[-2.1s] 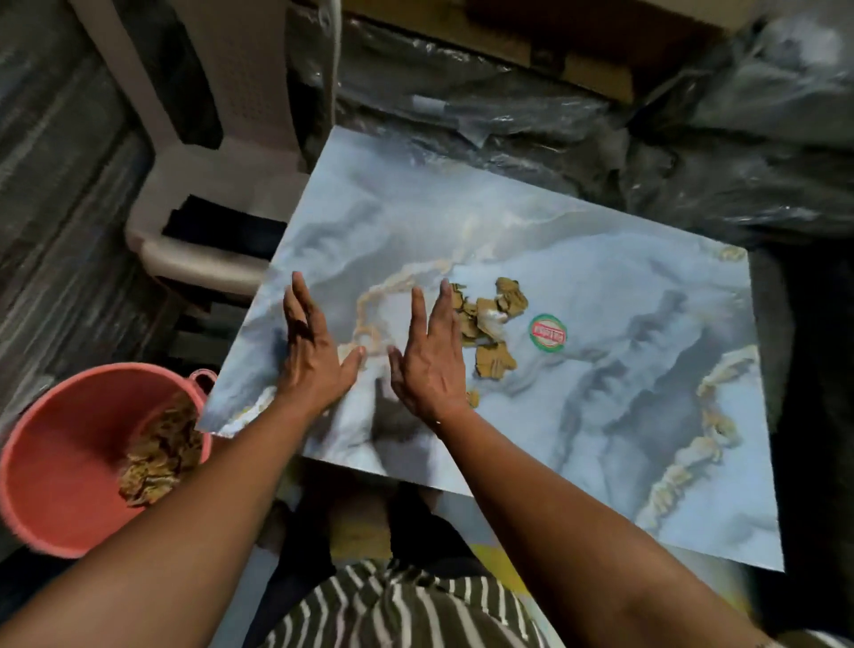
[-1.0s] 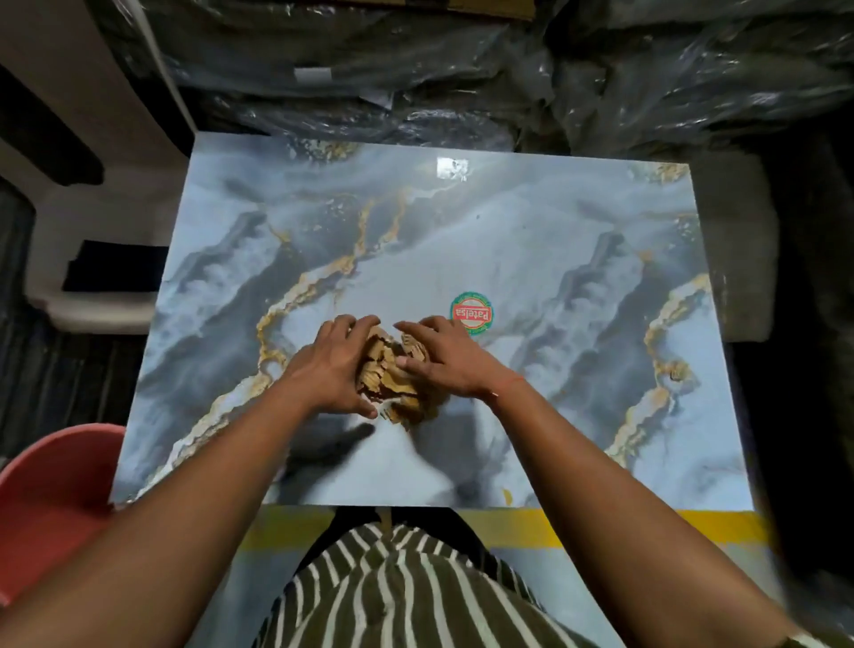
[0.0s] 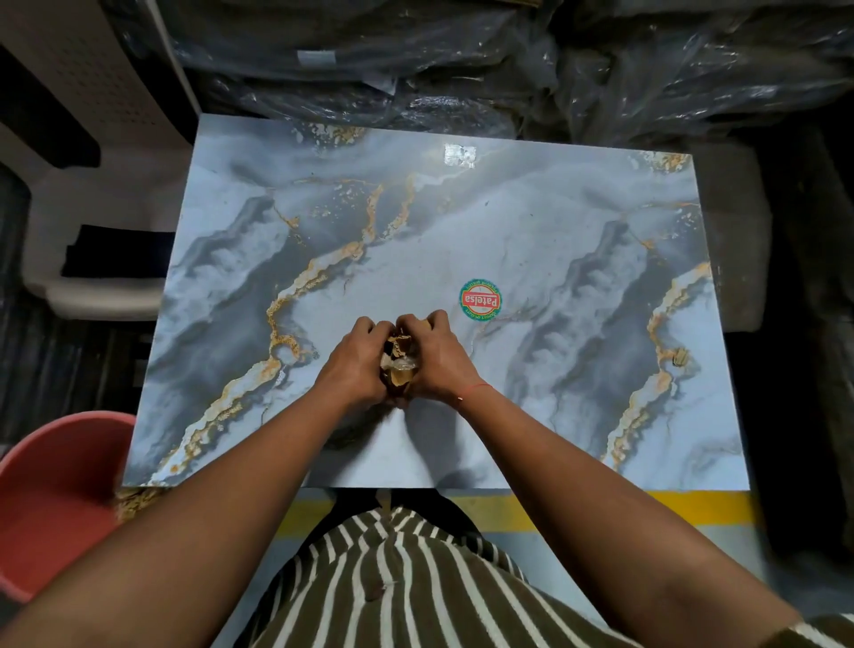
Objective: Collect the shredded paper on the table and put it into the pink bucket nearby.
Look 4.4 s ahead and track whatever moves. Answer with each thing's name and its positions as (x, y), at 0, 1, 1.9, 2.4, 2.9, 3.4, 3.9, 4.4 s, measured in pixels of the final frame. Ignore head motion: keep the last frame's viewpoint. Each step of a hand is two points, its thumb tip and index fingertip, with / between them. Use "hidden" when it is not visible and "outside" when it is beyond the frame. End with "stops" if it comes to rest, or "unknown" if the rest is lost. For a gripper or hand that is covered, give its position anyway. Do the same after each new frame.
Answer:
bunch of brown shredded paper: (399, 359) (389, 352) (261, 342) outside outside outside hidden hidden
left hand: (401, 403)/(393, 335) (396, 380)/(385, 352) (277, 364)/(261, 332) (66, 512)/(24, 483) outside (20, 562)/(7, 532) (53, 570)/outside (4, 560)/outside
right hand: (392, 401)/(398, 333) (394, 377)/(388, 344) (280, 365)/(266, 328) (45, 512)/(27, 471) outside (26, 526)/(20, 503) (63, 534)/(20, 495) (11, 555)/outside

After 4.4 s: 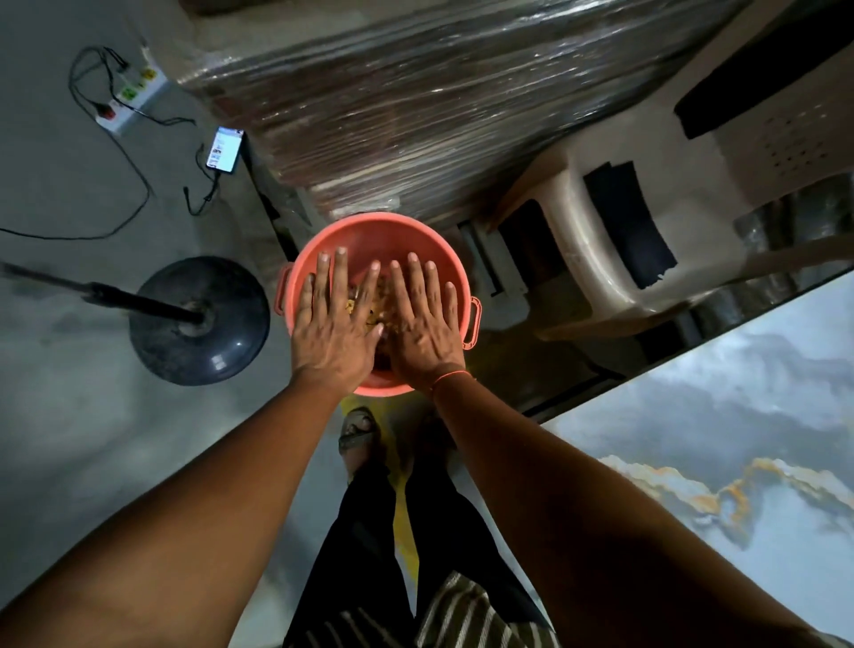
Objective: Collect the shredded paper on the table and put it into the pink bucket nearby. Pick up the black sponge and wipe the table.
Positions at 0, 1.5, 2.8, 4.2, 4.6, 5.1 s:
black rectangular sponge cloth: (628, 223) (628, 223) (640, 220) outside (680, 405) (693, 383)
left hand: (380, 322)/(366, 261) (753, 468)/(853, 397) (619, 203)/(660, 171) outside (664, 403)/(726, 385) (709, 387)/(766, 381)
right hand: (386, 325)/(401, 265) (766, 474)/outside (678, 249)/(682, 235) outside (715, 499)/(750, 443) (761, 454)/(755, 401)

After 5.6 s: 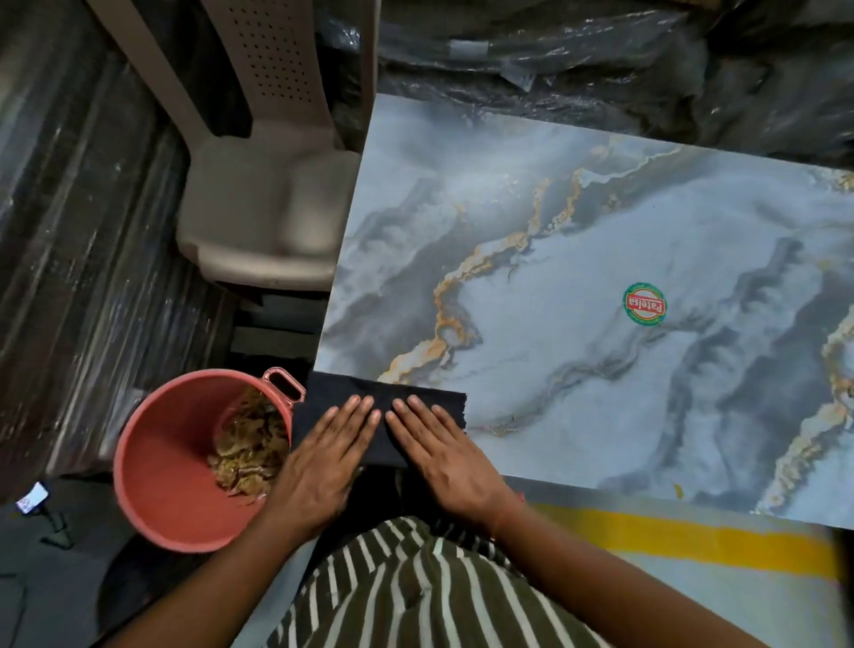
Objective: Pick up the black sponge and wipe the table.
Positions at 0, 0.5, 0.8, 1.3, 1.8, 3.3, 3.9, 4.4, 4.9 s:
black rectangular sponge cloth: (382, 418) (382, 409) (389, 329) (403, 231) (397, 354) (458, 160) (451, 390) (466, 434) (532, 283)
left hand: (355, 462)/(371, 412) (372, 452)/(367, 393) (384, 367)/(376, 312) (400, 236)/(384, 192) (389, 375)/(385, 322) (457, 171)/(449, 132) (447, 407)/(439, 350) (463, 454)/(454, 396) (530, 293)/(521, 248)
right hand: (422, 461)/(396, 410) (410, 447)/(399, 397) (410, 363)/(404, 318) (413, 231)/(425, 198) (397, 370)/(410, 324) (458, 165)/(466, 138) (454, 404)/(463, 358) (470, 454)/(480, 405) (535, 292)/(540, 259)

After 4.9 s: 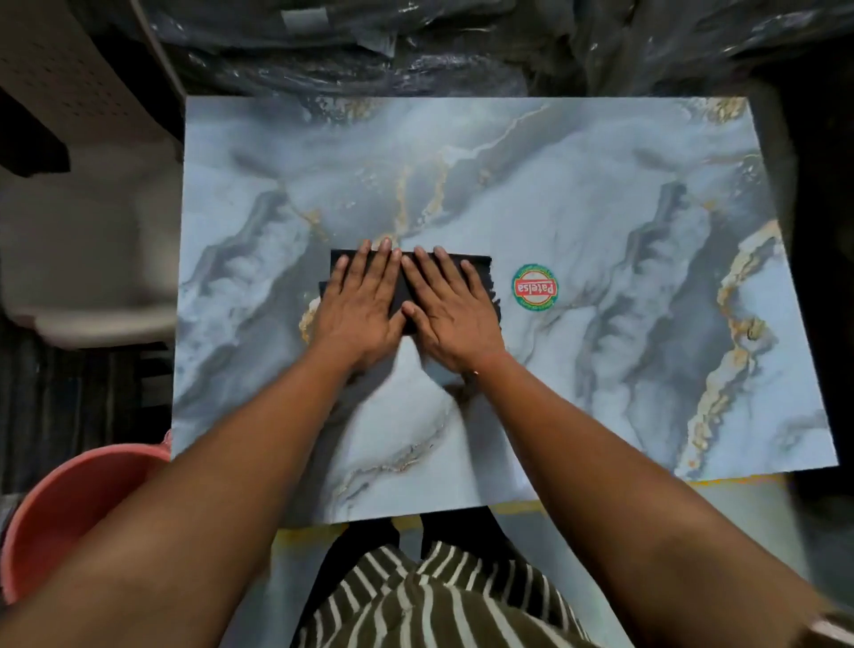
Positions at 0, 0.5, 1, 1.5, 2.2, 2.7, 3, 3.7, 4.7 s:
black rectangular sponge cloth: (407, 293) (414, 138) (421, 156) (436, 339) (460, 482) (500, 338) (509, 230) (516, 131) (589, 470)
left hand: (404, 306)/(390, 254) (416, 147)/(397, 105) (423, 165)/(405, 121) (434, 355)/(416, 299) (459, 502)/(440, 440) (500, 356)/(480, 303) (513, 239)/(490, 194) (522, 138)/(499, 98) (586, 491)/(567, 431)
right hand: (409, 304)/(412, 262) (417, 140)/(416, 106) (424, 161)/(424, 126) (439, 353)/(441, 306) (468, 500)/(468, 446) (507, 353)/(504, 307) (519, 235)/(511, 199) (520, 135)/(517, 102) (599, 489)/(599, 436)

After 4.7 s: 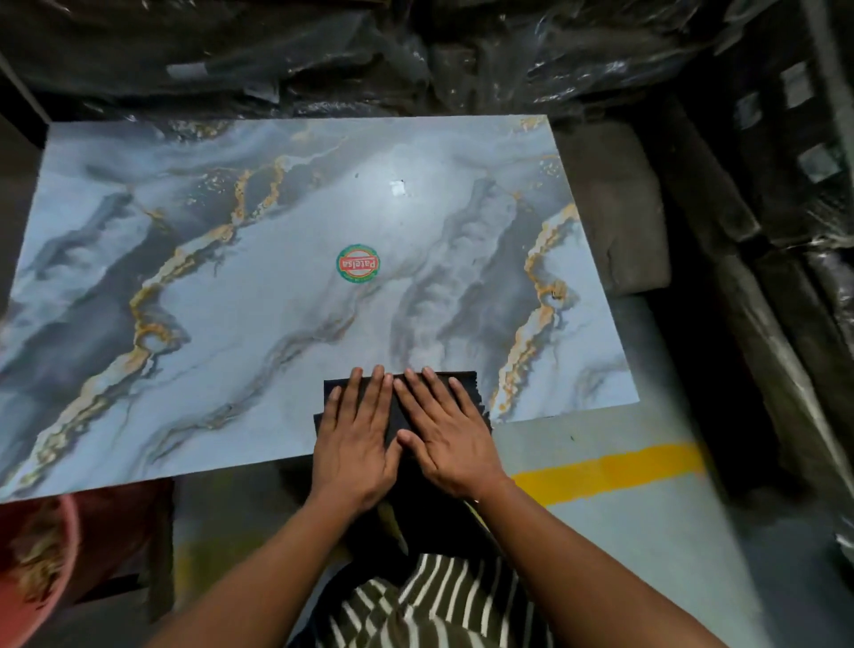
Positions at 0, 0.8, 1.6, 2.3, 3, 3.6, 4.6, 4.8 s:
black rectangular sponge cloth: (399, 413) (426, 274) (424, 131) (463, 259) (511, 401) (516, 291) (508, 132) (524, 154)
left hand: (398, 434)/(382, 381) (427, 288)/(411, 249) (428, 135)/(411, 107) (464, 270)/(444, 234) (514, 416)/(493, 366) (520, 302)/(499, 262) (517, 131)/(495, 106) (534, 156)/(509, 130)
right hand: (405, 428)/(406, 380) (432, 281)/(430, 248) (429, 127)/(425, 106) (468, 267)/(464, 236) (522, 413)/(519, 368) (524, 300)/(518, 266) (516, 129)/(511, 108) (530, 155)/(526, 133)

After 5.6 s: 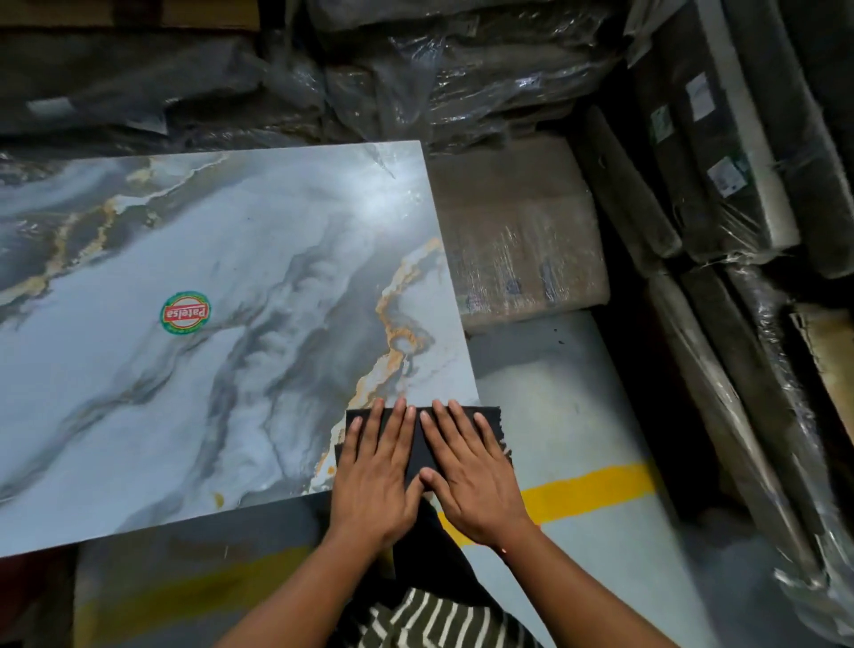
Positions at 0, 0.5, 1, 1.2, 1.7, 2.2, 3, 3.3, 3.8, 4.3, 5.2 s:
black rectangular sponge cloth: (419, 446) (400, 387) (363, 224) (348, 180) (336, 204) (332, 433) (260, 224) (238, 177) (214, 345) (177, 469) (151, 177)
left hand: (421, 470)/(404, 412) (401, 405)/(382, 357) (363, 228)/(347, 196) (349, 189)/(335, 157) (337, 213)/(320, 182) (333, 460)/(313, 406) (255, 231)/(246, 199) (235, 180)/(224, 148) (210, 361)/(197, 313) (177, 493)/(165, 435) (149, 192)/(134, 153)
right hand: (428, 463)/(432, 412) (405, 399)/(408, 355) (364, 225)/(365, 197) (350, 180)/(351, 156) (339, 206)/(341, 181) (339, 448)/(338, 395) (258, 227)/(265, 201) (236, 172)/(242, 147) (214, 356)/(225, 313) (179, 483)/(180, 424) (144, 178)/(150, 154)

